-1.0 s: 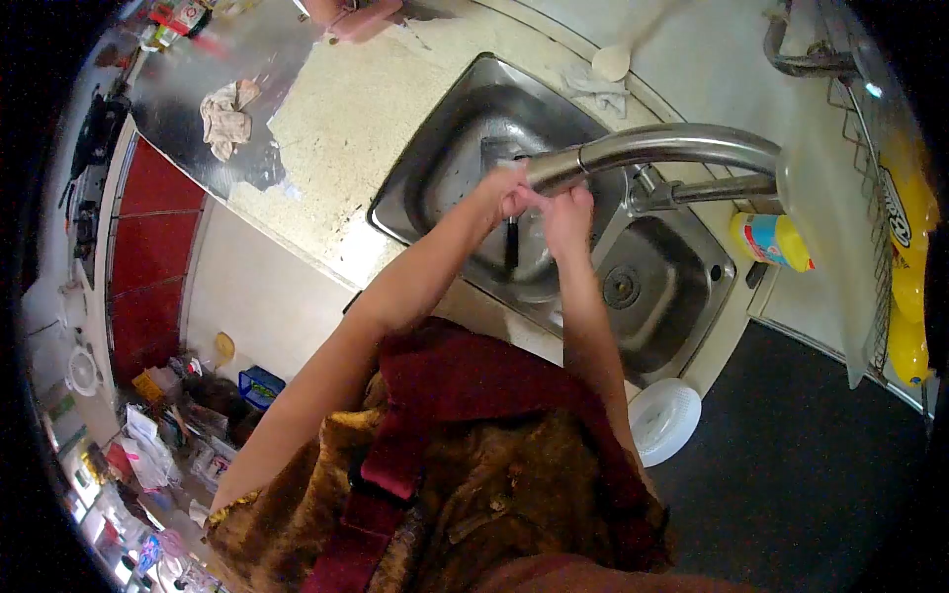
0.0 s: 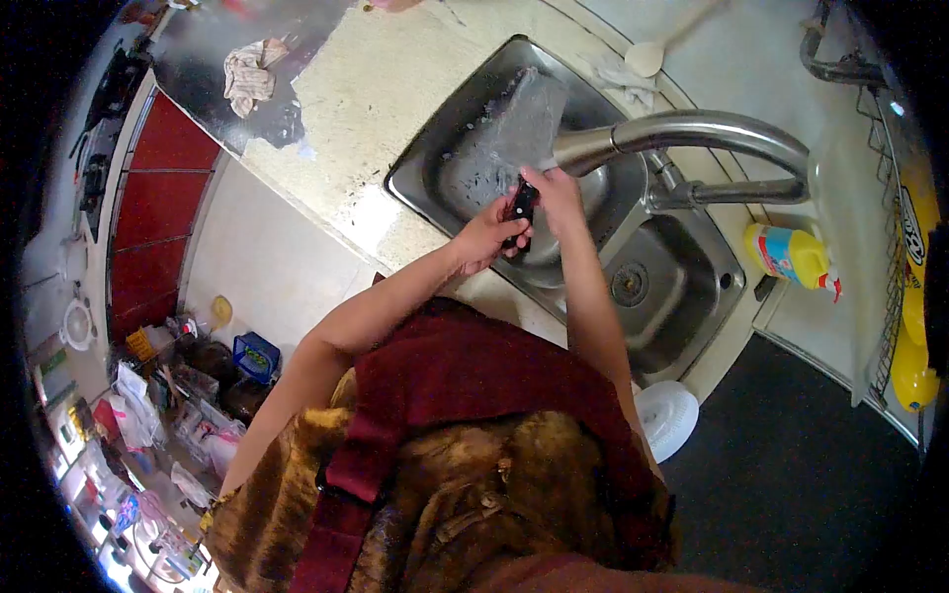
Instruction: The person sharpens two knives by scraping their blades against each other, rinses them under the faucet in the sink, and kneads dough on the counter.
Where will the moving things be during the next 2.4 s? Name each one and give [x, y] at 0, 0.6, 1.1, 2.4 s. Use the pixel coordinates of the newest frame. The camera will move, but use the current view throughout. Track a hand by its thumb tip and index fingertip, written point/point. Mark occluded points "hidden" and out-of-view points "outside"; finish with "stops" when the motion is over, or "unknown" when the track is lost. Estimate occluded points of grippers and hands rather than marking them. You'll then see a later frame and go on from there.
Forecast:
wide cleaver with black handle: [528, 148] [470, 159] [446, 162] [452, 185]
narrower knife with black handle: [531, 193] [531, 193] [529, 175] [262, 204]
left hand: [526, 220]/[528, 207] [457, 209]/[465, 213] [439, 221]/[445, 207] [439, 238]/[451, 211]
right hand: [524, 168]/[522, 167] [554, 163]/[557, 167] [513, 215]/[525, 207] [568, 176]/[568, 169]

